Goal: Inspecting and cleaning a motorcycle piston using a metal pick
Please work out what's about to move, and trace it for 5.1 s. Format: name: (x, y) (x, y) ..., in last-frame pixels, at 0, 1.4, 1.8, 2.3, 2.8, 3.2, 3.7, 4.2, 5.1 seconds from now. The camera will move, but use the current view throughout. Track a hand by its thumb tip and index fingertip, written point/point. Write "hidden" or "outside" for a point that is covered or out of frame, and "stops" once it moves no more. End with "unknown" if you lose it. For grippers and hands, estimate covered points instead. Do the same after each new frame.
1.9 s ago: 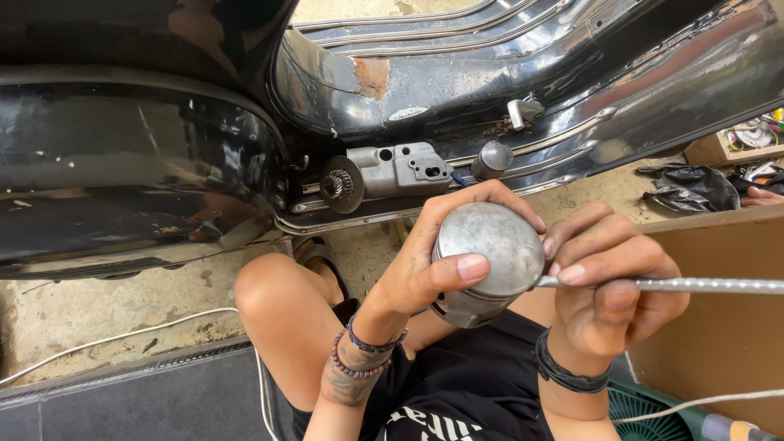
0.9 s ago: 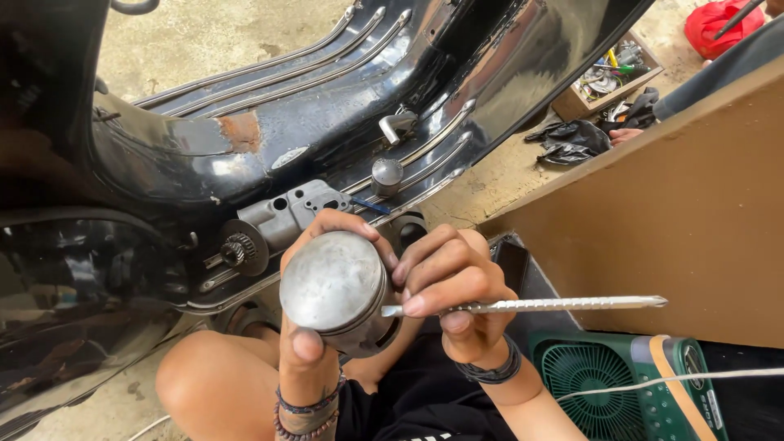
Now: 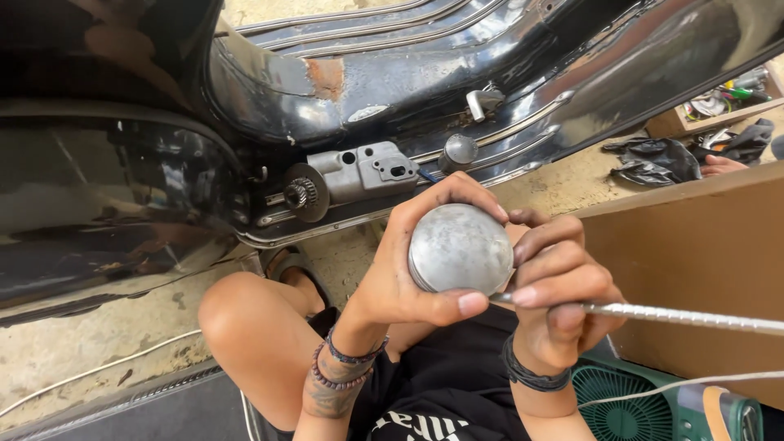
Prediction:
metal piston with skirt windows: (461, 252) (407, 181) (414, 190) (413, 194) (418, 198) (421, 213) (419, 216) (417, 219) (424, 221)
long ribbed metal pick: (649, 312) (513, 272) (516, 279) (520, 253) (505, 267) (517, 283) (496, 277) (503, 281) (512, 276)
left hand: (482, 297)/(496, 218) (367, 147)/(430, 152) (399, 168)/(401, 163) (403, 172)/(416, 157) (396, 172)/(414, 159) (391, 168)/(432, 179) (398, 176)/(440, 183) (398, 178)/(437, 189) (406, 176)/(440, 193)
right hand: (574, 313)/(523, 303) (456, 243)/(458, 233) (465, 235)/(471, 228) (465, 200)/(464, 190) (447, 218)/(456, 210) (460, 253)/(468, 240) (421, 234)/(427, 230) (424, 228)/(435, 230) (418, 234)/(423, 232)

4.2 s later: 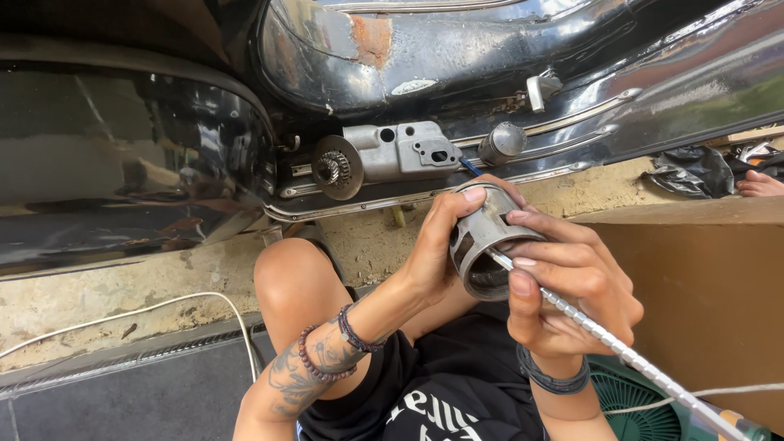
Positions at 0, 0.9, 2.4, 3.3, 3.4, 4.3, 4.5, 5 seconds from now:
metal piston with skirt windows: (494, 240) (495, 240) (489, 250) (488, 258) (489, 258) (493, 270) stops
long ribbed metal pick: (619, 347) (627, 340) (566, 362) (601, 360) (608, 362) (624, 352) (613, 361) (614, 356)
left hand: (480, 193)/(519, 208) (483, 187)/(517, 210) (487, 206)/(529, 227) (491, 219)/(511, 210) (493, 220)/(510, 211) (502, 238)/(509, 220) (495, 235)/(507, 218) (500, 231)/(510, 215)
right hand: (523, 267)/(526, 264) (509, 268)/(508, 262) (494, 305)/(485, 297) (520, 319)/(527, 331) (519, 323)/(531, 329) (546, 329)/(552, 335) (538, 318)/(543, 338) (532, 315)/(546, 330)

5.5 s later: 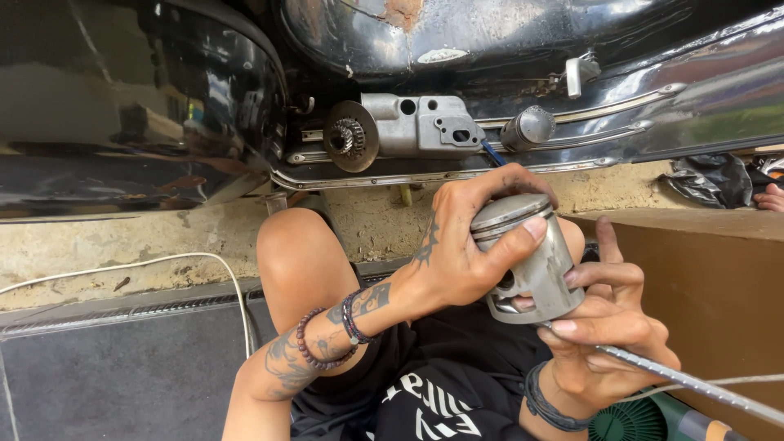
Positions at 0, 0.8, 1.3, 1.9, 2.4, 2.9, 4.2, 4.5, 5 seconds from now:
metal piston with skirt windows: (526, 260) (533, 235) (529, 236) (522, 230) (522, 232) (523, 210) (537, 233) (531, 240) (534, 246)
long ribbed metal pick: (662, 370) (616, 367) (629, 363) (634, 353) (645, 337) (575, 346) (608, 373) (604, 379) (630, 372)
left hand: (539, 225)/(551, 206) (528, 182)/(537, 200) (521, 187)/(536, 196) (513, 181)/(533, 188) (530, 188)/(538, 187) (521, 172)/(538, 149) (528, 205)/(553, 175) (522, 219)/(550, 181) (513, 216)/(561, 185)
right hand: (555, 315)/(562, 332) (558, 309)/(579, 316) (556, 306)/(572, 310) (551, 291)/(568, 299) (573, 314)/(580, 311) (510, 291)/(509, 293) (550, 302)/(549, 298) (544, 313)/(542, 309) (566, 332)/(557, 314)

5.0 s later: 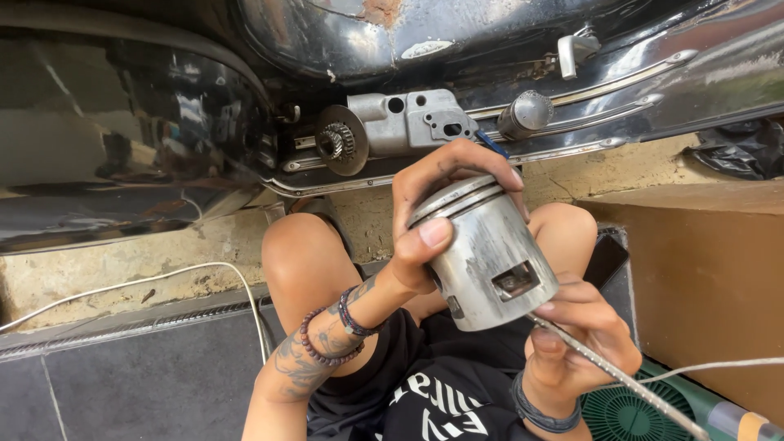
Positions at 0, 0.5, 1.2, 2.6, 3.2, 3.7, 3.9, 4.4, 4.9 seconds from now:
metal piston with skirt windows: (483, 254) (487, 259) (482, 255) (492, 276) (493, 273) (489, 273) (489, 269) (489, 263) (489, 247)
long ribbed metal pick: (616, 372) (569, 391) (594, 383) (595, 390) (609, 387) (607, 388) (602, 390) (585, 391) (607, 377)
left hand: (450, 226)/(515, 185) (457, 240)/(522, 192) (448, 224)/(521, 193) (465, 253)/(547, 228) (472, 248)/(554, 221) (472, 248)/(550, 223) (466, 245)/(545, 220) (465, 246)/(539, 216) (464, 232)/(530, 189)
right hand: (546, 333)/(544, 313) (520, 343)/(526, 336) (532, 347)/(549, 325) (515, 364)/(524, 360) (531, 341)/(548, 342) (536, 338)/(546, 339) (533, 335)/(545, 337) (529, 330)/(537, 331) (558, 317)/(566, 309)

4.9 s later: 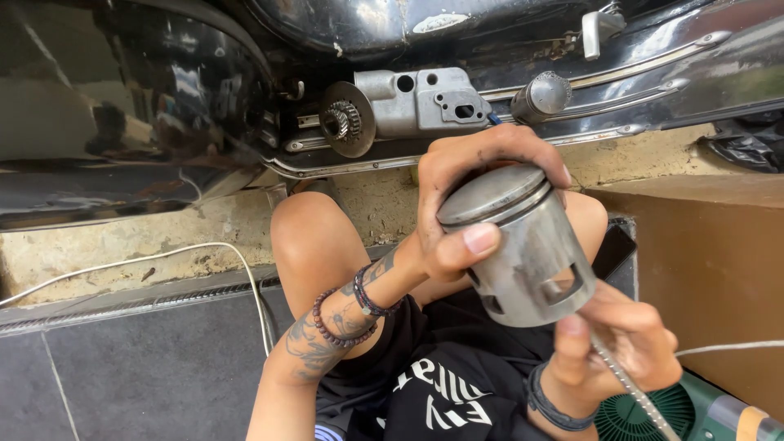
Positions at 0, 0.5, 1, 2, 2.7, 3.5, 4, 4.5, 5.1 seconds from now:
metal piston with skirt windows: (517, 246) (516, 194) (515, 99) (574, 89) (517, 116) (486, 151) (494, 127) (464, 137) (471, 142)
long ribbed metal pick: (626, 380) (608, 336) (582, 204) (763, 50) (741, 219) (751, 159) (751, 238) (722, 256) (723, 243)
left hand: (493, 230)/(562, 183) (496, 154)/(536, 135) (466, 60)/(496, 79) (551, 78)/(582, 73) (477, 66)/(559, 51) (449, 148)/(516, 70) (442, 88)/(529, 64) (406, 107)/(492, 65) (415, 116)/(504, 68)
right hand: (576, 317)/(582, 306) (557, 273)/(570, 261) (554, 127)/(565, 117) outside/(643, 5) (632, 142)/(657, 81) (705, 165)/(648, 169) (634, 216)/(603, 192) (588, 232)/(563, 209) (615, 226)/(590, 203)

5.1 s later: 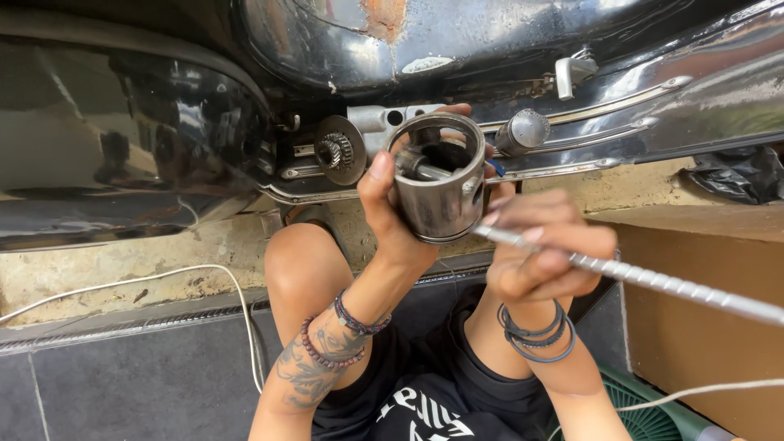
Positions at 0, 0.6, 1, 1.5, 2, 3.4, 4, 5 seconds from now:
metal piston with skirt windows: (437, 176) (452, 177) (452, 179) (418, 177) (355, 177) (385, 182) (450, 170) (459, 185)
long ribbed metal pick: hidden hidden hidden hidden (550, 150) (488, 156) (488, 156) hidden
small blue brush: (496, 167) (496, 167) (496, 167) (496, 167) (496, 167) (528, 126) (599, 219) (570, 212)
left hand: (385, 153)/(467, 112) (400, 153)/(482, 113) (402, 152)/(481, 115) (351, 142)/(448, 113) (282, 144)/(383, 113) (317, 138)/(423, 119) (402, 137)/(468, 108) (419, 160)/(483, 129)
right hand: (559, 255)/(541, 234) (582, 240)/(560, 228) (583, 232)/(561, 224) (744, 224)/(700, 212) (533, 193)/(551, 206) (525, 133)/(545, 149) (547, 189)/(578, 195) (555, 168)/(573, 194)

